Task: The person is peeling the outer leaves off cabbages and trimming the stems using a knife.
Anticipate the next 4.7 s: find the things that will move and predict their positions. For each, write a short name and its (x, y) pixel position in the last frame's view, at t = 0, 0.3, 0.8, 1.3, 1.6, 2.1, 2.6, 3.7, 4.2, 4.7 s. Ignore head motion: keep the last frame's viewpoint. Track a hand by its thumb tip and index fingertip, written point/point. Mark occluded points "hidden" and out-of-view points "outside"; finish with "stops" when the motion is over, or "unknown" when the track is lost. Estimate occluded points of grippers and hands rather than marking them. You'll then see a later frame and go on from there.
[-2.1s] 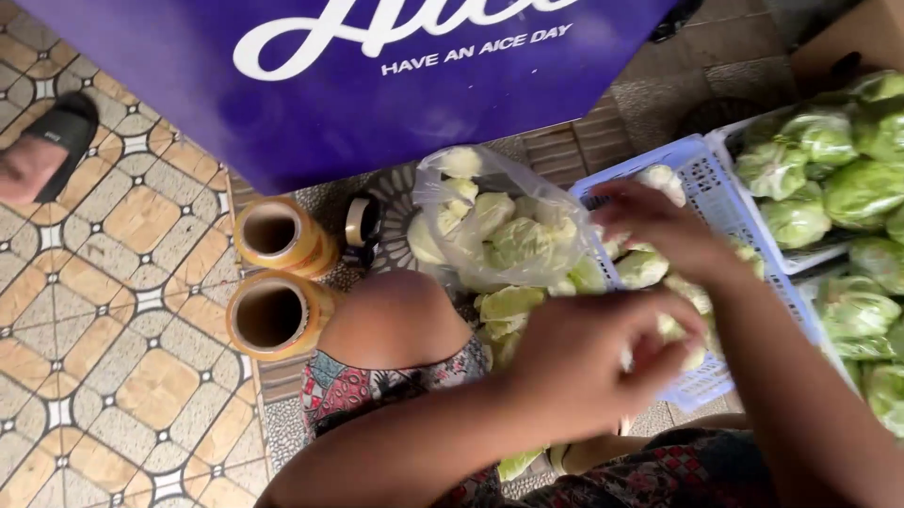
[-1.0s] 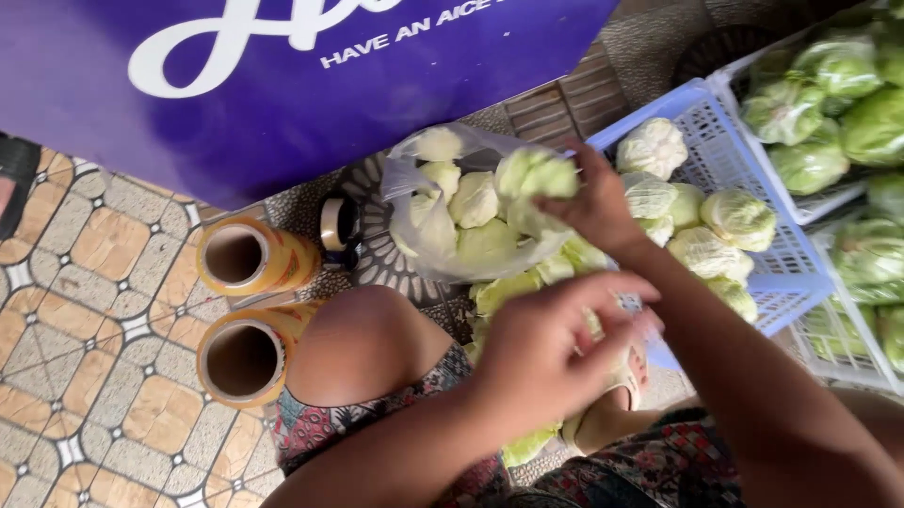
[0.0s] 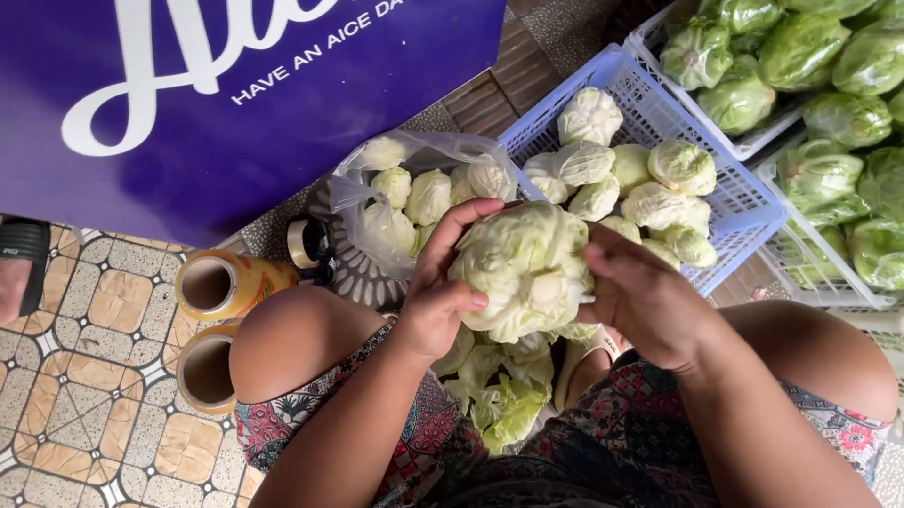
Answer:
pale green cabbage: (523, 268) (524, 268) (438, 202) (435, 232) (458, 244) (484, 285) (477, 304) (479, 219) (464, 223) (458, 220)
black-handled knife: hidden hidden hidden hidden (612, 201) (566, 318) (545, 320) (557, 279) (545, 274) (539, 272)
left hand: (473, 299)/(497, 209) (478, 239)/(496, 208) (374, 199)/(426, 189) (412, 246)/(406, 169) (384, 222)/(465, 211) (449, 255)/(473, 231) (466, 255)/(479, 233) (471, 272)/(437, 207) (499, 282)/(444, 209) (495, 283)/(425, 213)
right hand: (590, 248)/(559, 230) (582, 245)/(556, 228) (523, 295)/(533, 269) (556, 263)/(563, 231) (606, 227)/(592, 189) (570, 344)/(540, 261) (556, 346)/(519, 282) (570, 287)/(542, 214) (559, 292)/(532, 218) (550, 290)/(521, 225)

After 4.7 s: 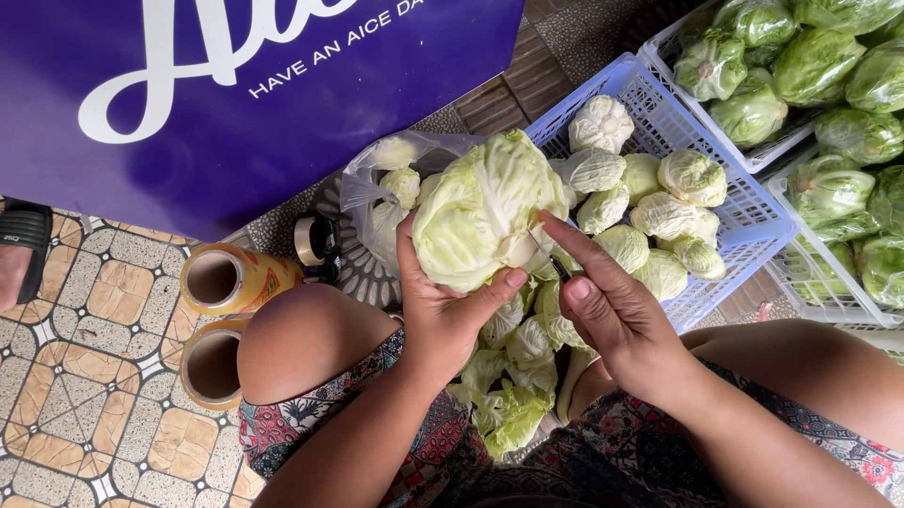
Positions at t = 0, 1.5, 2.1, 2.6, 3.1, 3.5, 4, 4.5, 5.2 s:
pale green cabbage: (489, 212) (466, 214) (468, 214) (462, 206) (501, 230) (513, 252) (507, 254) (513, 257) (499, 254)
black-handled knife: (562, 270) (540, 246) (534, 249) (620, 260) (613, 294) (584, 299) (571, 301) (575, 296) (640, 308)
left hand: (518, 279)/(447, 206) (513, 270)/(430, 217) (517, 268)/(431, 221) (504, 248)/(421, 190) (485, 260)/(459, 197) (507, 282)/(485, 209) (504, 292)/(479, 216) (511, 292)/(489, 220) (490, 265)/(477, 210)
right hand: (574, 288)/(544, 221) (550, 267)/(523, 216) (538, 272)/(530, 213) (642, 238)/(637, 175) (624, 325)/(581, 240) (586, 320)/(542, 258) (581, 326)/(535, 274) (584, 317)/(539, 273) (635, 345)/(587, 270)

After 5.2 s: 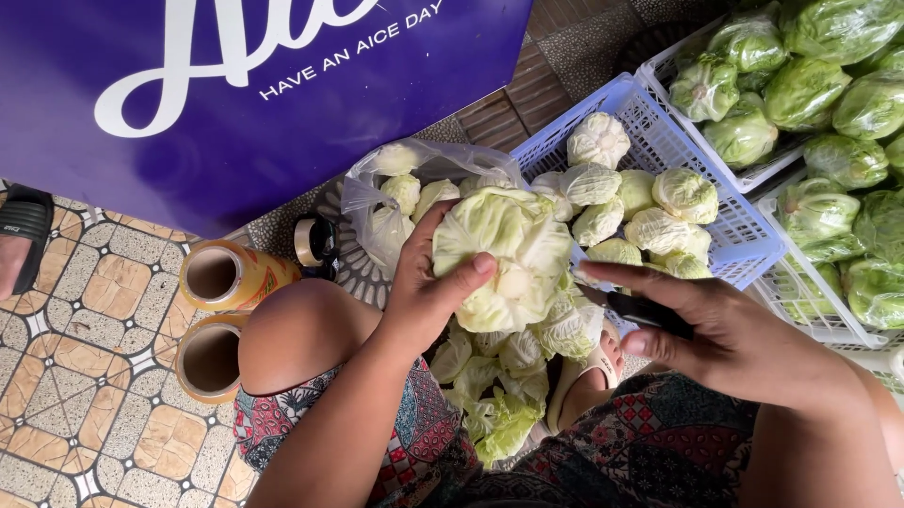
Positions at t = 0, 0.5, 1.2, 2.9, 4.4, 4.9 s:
pale green cabbage: (501, 257) (528, 253) (727, 213) (650, 300) stops
black-handled knife: (636, 310) (705, 250) (779, 175) hidden (766, 165) (767, 176)
whitish cabbage: (503, 189) (503, 189) (503, 189) (514, 212) (503, 233) (455, 172)
left hand: (494, 263)/(483, 211) (562, 305)/(535, 246) (514, 261)/(488, 201) (500, 228)/(496, 183) (502, 244)/(509, 213) (464, 173)/(453, 158)
right hand: (630, 346)/(586, 273) (662, 248)/(623, 218) (730, 208)/(763, 185) unknown

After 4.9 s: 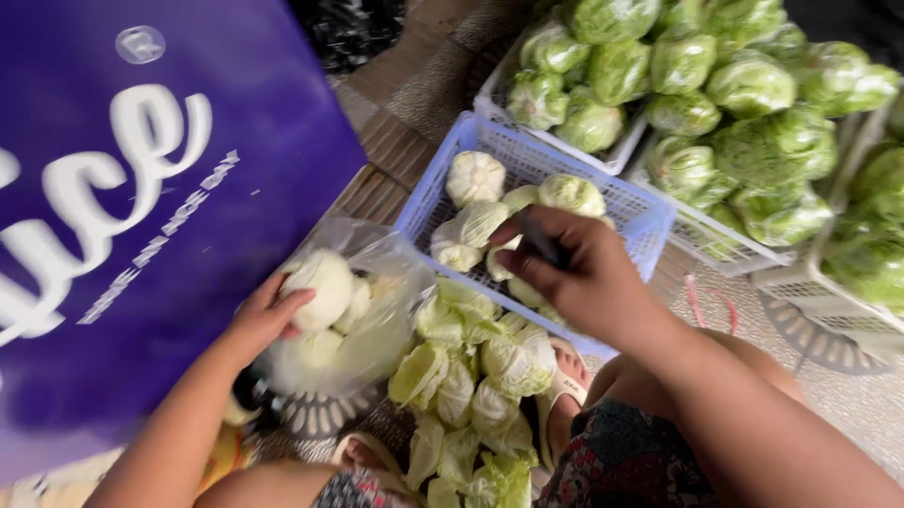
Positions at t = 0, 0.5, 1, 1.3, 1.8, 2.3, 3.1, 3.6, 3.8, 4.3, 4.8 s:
black-handled knife: (540, 240) (478, 400) (344, 483) (383, 461) outside (400, 423) hidden hidden hidden hidden outside
whitish cabbage: (319, 289) (397, 343) (347, 385) (348, 399) (346, 396) (305, 388) (335, 414) (363, 415) (374, 416) (401, 417) (388, 415)
left hand: (320, 294)/(311, 277) (379, 393)/(365, 387) (261, 390)/(340, 350) (305, 474)/(262, 362) (257, 414)/(309, 338) (205, 431)/(280, 362) (321, 419)/(373, 375) unknown
right hand: (504, 258)/(502, 252) (444, 332)/(426, 293) (395, 410)/(365, 336) (403, 355)/(395, 330) (384, 404)/(371, 338) (437, 391)/(430, 337) (376, 457)/(366, 458) (411, 376)/(395, 339) (403, 351)/(383, 302) (404, 387)/(386, 337) (386, 405)/(371, 346)

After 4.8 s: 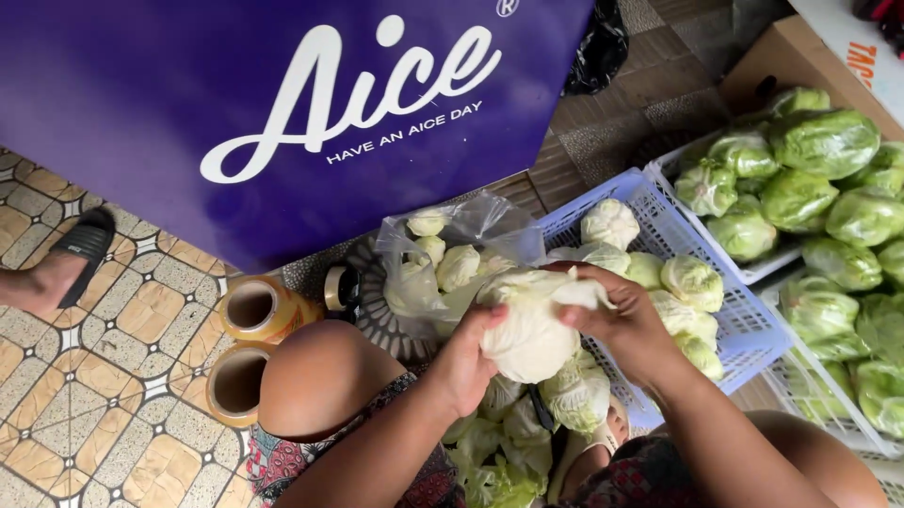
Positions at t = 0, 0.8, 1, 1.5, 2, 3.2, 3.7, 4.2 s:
whitish cabbage: (531, 327) (528, 321) (532, 322) (515, 321) (518, 326) (543, 275) (537, 277) (507, 304)
large whitish cabbage leaf: (548, 289) (575, 291) (573, 300) (520, 337) (670, 210) hidden hidden hidden
left hand: (503, 305)/(523, 301) (483, 312)/(509, 276) (489, 308)/(520, 275) (478, 274)/(543, 289) (470, 308)/(536, 286) (496, 324)/(455, 230) (461, 292)/(485, 245) (448, 280)/(494, 264)
right hand: (550, 312)/(551, 269) (571, 286)/(549, 259) (587, 287)/(567, 250) (558, 322)/(540, 289) (629, 239)/(623, 242) (596, 282)/(545, 260) (576, 314)/(567, 249) (575, 324)/(585, 271)

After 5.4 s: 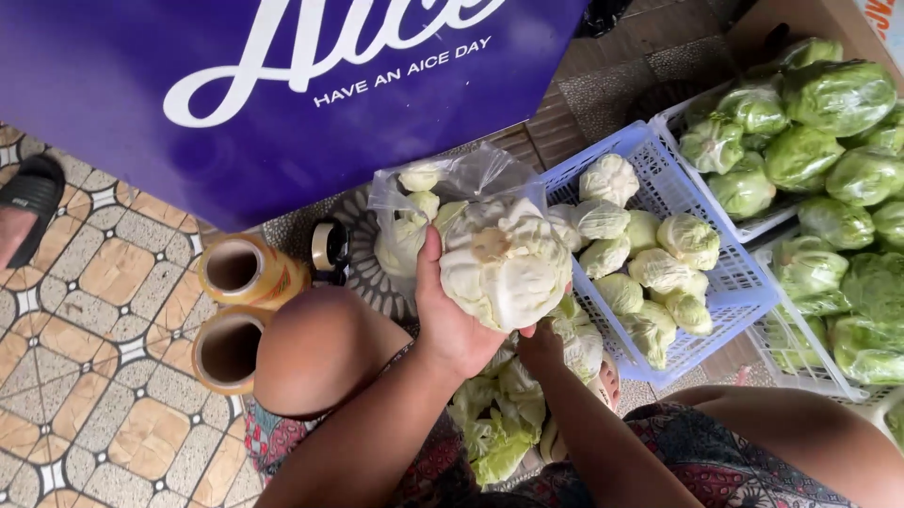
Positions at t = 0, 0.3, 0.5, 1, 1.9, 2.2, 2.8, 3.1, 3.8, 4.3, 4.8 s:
black-handled knife: hidden hidden (579, 242) (602, 336) (598, 334) (611, 339) (608, 332) (611, 327) (699, 360) (670, 310) (637, 351)
whitish cabbage: (504, 264) (509, 247) (496, 259) (517, 288) (510, 300) (519, 307) (514, 306) (522, 302) (523, 308) (504, 285) (528, 308)
left hand: (422, 223)/(512, 226) (429, 219)/(518, 210) (412, 228)/(520, 225) (455, 252)/(532, 244) (456, 276)/(525, 248) (465, 285)/(534, 263) (473, 304)/(533, 263) (484, 296)/(533, 251) (462, 265)/(545, 250) (442, 242)/(526, 234) (474, 251)/(546, 254)
right hand: (516, 342)/(539, 318) (528, 312)/(543, 293) (594, 248)/(591, 248) (604, 332)/(587, 262) (574, 336)/(554, 278) (578, 340)/(553, 287) (574, 337)/(547, 283) (575, 329)/(554, 280) (645, 353)/(607, 266) (652, 322)/(627, 293) (622, 356)/(593, 288)

